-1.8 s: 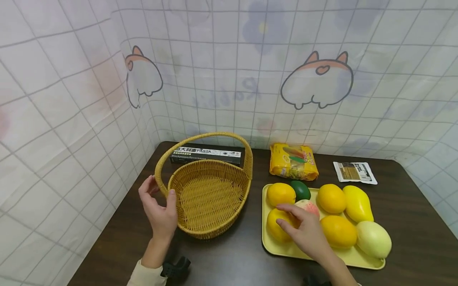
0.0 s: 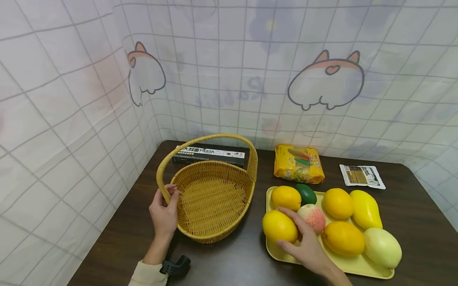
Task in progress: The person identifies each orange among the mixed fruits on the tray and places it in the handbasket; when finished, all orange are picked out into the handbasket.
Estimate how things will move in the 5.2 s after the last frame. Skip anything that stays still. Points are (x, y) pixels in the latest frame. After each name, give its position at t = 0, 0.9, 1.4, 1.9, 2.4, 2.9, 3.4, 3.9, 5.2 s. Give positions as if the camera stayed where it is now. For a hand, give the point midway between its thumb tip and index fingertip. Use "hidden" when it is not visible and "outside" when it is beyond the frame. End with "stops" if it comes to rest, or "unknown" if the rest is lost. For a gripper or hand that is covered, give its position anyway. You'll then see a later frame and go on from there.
orange: (279, 226) (249, 201) (227, 200) (212, 198) (203, 193) (201, 197) (202, 197) (196, 195) (194, 197)
right hand: (274, 220) (247, 194) (225, 192) (209, 191) (201, 186) (201, 188) (203, 189) (200, 191) (245, 189)

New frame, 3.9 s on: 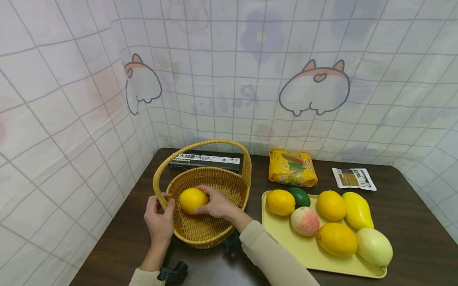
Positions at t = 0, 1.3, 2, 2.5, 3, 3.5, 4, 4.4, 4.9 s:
orange: (281, 203) (281, 203) (281, 203) (279, 202) (280, 203) (278, 203) (277, 201) (275, 191) (248, 195)
right hand: (197, 196) (240, 194) (278, 183) (280, 190) (276, 196) (274, 199) (272, 196) (270, 188) (247, 190)

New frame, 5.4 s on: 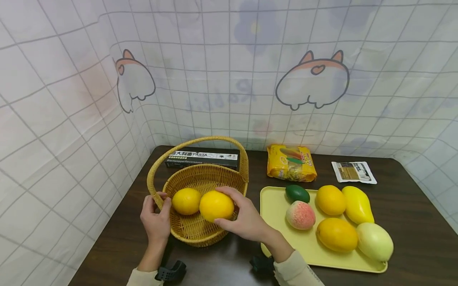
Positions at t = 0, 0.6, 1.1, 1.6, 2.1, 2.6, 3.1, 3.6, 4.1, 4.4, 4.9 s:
orange: (216, 207) (201, 219) (198, 223) stops
right hand: (215, 202) (199, 212) (196, 218) (194, 219) (194, 221) (196, 219) (196, 218) (212, 209) (255, 193) (284, 183) (330, 179)

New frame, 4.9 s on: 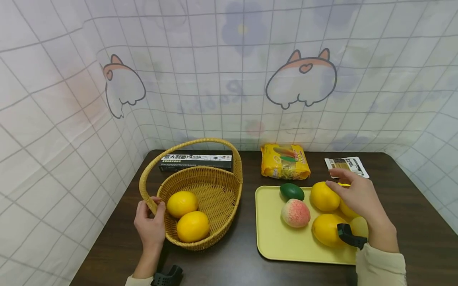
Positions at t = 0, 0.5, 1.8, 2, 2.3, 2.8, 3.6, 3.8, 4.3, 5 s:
orange: (325, 196) (325, 196) (322, 196) (320, 196) (317, 196) (317, 198) (315, 176) (304, 176) (272, 182) (238, 194)
right hand: (323, 175) (322, 182) (318, 189) (316, 189) (311, 189) (309, 192) (308, 171) (297, 171) (267, 177) (236, 188)

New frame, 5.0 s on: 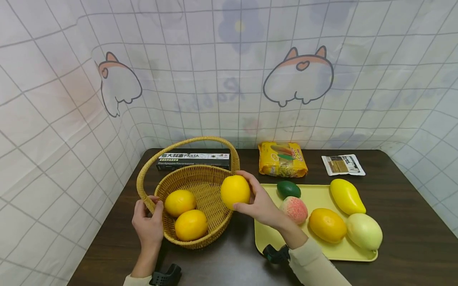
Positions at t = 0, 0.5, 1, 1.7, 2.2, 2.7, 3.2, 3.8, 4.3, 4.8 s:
orange: (235, 192) (222, 191) (209, 191) (205, 189) stops
right hand: (234, 186) (220, 185) (208, 185) (204, 183) (203, 185) (202, 186) (202, 184) (207, 190) (238, 196) (279, 200)

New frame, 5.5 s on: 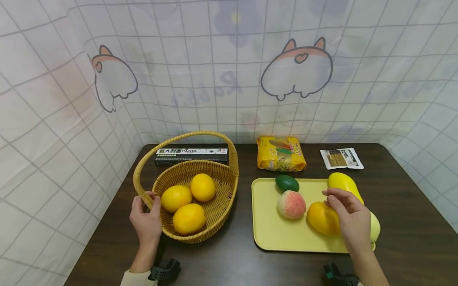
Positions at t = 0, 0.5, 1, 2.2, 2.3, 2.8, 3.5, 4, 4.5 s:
orange: (323, 218) (323, 218) (322, 222) (318, 221) (317, 219) (298, 212) (250, 206) (226, 194) (211, 200)
right hand: (324, 191) (326, 195) (316, 205) (310, 209) (308, 207) (290, 203) (247, 200) (224, 189) (207, 194)

